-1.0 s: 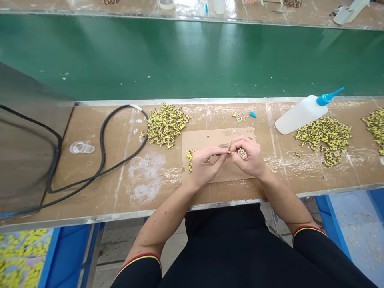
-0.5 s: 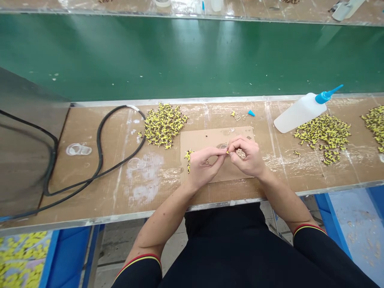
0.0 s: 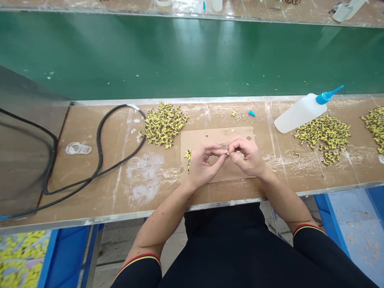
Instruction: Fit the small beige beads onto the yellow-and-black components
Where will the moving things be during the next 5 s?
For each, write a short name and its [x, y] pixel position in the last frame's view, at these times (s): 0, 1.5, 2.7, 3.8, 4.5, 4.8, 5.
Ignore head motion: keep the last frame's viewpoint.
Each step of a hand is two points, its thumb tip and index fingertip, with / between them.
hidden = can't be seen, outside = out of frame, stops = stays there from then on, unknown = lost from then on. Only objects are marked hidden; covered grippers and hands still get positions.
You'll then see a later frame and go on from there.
left hand: [228, 156]/[221, 149] [226, 156]/[214, 155] [159, 125]/[161, 123] [199, 146]/[205, 145] [230, 158]/[230, 157] [228, 154]/[227, 157] [226, 156]/[224, 159]
right hand: [230, 154]/[230, 156] [228, 154]/[228, 154] [242, 152]/[241, 150] [246, 146]/[246, 145] [233, 156]/[237, 151] [227, 154]/[230, 153] [228, 155]/[228, 159]

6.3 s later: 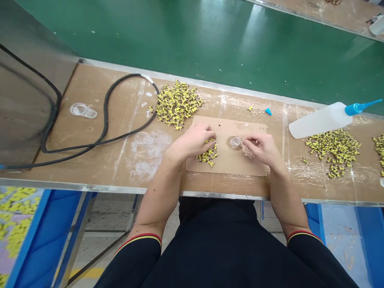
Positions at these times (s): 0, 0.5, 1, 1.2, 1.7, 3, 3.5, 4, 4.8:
small beige bead: [241, 141] [241, 141] [241, 140] [241, 141] [251, 140] [251, 149] [250, 148] [247, 145] hidden
left hand: [214, 142]/[213, 143] [214, 140]/[212, 142] [215, 139]/[213, 141] [213, 139]/[213, 142] [212, 139]/[211, 140] [243, 148]/[236, 143] [242, 148]/[231, 144] [246, 151]/[240, 148] [245, 151]/[245, 149]
right hand: [243, 141]/[241, 144] [243, 141]/[241, 144] [243, 141]/[241, 144] [243, 141]/[241, 144] [253, 141]/[251, 144] [252, 149]/[251, 154] [251, 150]/[251, 154] [249, 147]/[247, 150] [246, 148]/[247, 152]

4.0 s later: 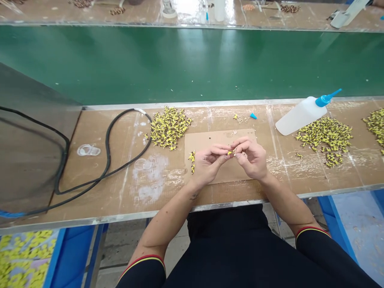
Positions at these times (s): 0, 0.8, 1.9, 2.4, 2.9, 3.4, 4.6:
yellow-and-black component: [230, 152] [232, 154] [229, 154] [230, 160] [224, 154] hidden hidden
left hand: [232, 158]/[228, 156] [233, 158]/[232, 156] [229, 156]/[226, 153] [233, 164]/[225, 163] [223, 152]/[215, 154] [162, 128]/[160, 123] [207, 154]/[211, 155]
right hand: [236, 154]/[235, 157] [234, 154]/[236, 158] [230, 156]/[230, 154] [233, 158]/[232, 149] [238, 153]/[236, 145] [245, 148]/[244, 149] [247, 151]/[249, 154]

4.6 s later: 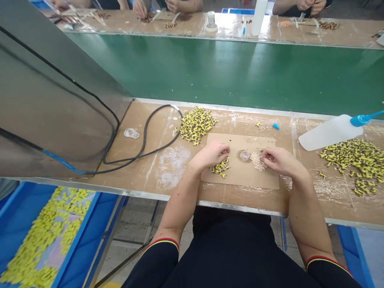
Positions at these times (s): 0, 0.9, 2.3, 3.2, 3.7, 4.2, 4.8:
yellow-and-black component: hidden [231, 142] hidden hidden [229, 146] [221, 140] hidden
left hand: [225, 154]/[228, 156] [234, 147]/[233, 143] [254, 162]/[249, 164] [251, 157]/[247, 162] [235, 146]/[234, 141] [229, 143]/[222, 141] [226, 140]/[220, 138]
right hand: [264, 158]/[265, 162] [266, 158]/[264, 159] [250, 161]/[251, 163] [250, 158]/[249, 159] [254, 154]/[253, 157] [251, 153]/[250, 156] [255, 152]/[254, 155]

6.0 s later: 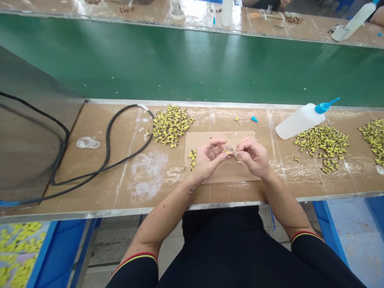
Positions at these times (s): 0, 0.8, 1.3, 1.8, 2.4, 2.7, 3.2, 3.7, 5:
yellow-and-black component: [227, 151] [227, 149] [228, 152] [229, 155] [230, 154] [230, 156] [230, 159] [229, 159] hidden
left hand: [231, 154]/[226, 147] [229, 155]/[226, 149] [232, 157]/[224, 155] [233, 158]/[224, 153] [232, 157]/[227, 154] [230, 159]/[230, 159] [230, 160]/[230, 162] [229, 162]/[230, 163] [200, 157]/[205, 152]
right hand: [238, 152]/[238, 155] [236, 152]/[235, 156] [235, 153]/[235, 156] [232, 154]/[232, 158] [232, 154]/[232, 157] [232, 158]/[234, 160] [231, 160]/[233, 163] [231, 161]/[232, 164] [243, 159]/[241, 158]

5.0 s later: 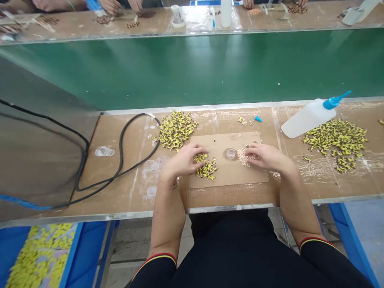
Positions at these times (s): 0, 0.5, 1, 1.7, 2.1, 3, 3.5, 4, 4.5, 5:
yellow-and-black component: hidden hidden hidden [230, 164] [227, 162] hidden hidden [212, 140] [214, 140] [217, 142]
left hand: [205, 160]/[209, 154] [209, 157]/[207, 159] [209, 151]/[208, 152] [239, 168]/[238, 169] [238, 166]/[236, 168] [233, 164]/[235, 165] [215, 147]/[223, 143] [211, 141]/[209, 139] [212, 142]/[212, 139] [214, 143]/[216, 140]
right hand: [248, 160]/[246, 158] [248, 160]/[248, 164] [250, 157]/[251, 162] [237, 167]/[237, 169] [236, 166]/[237, 169] [234, 164]/[235, 166] [238, 152]/[239, 156] stops

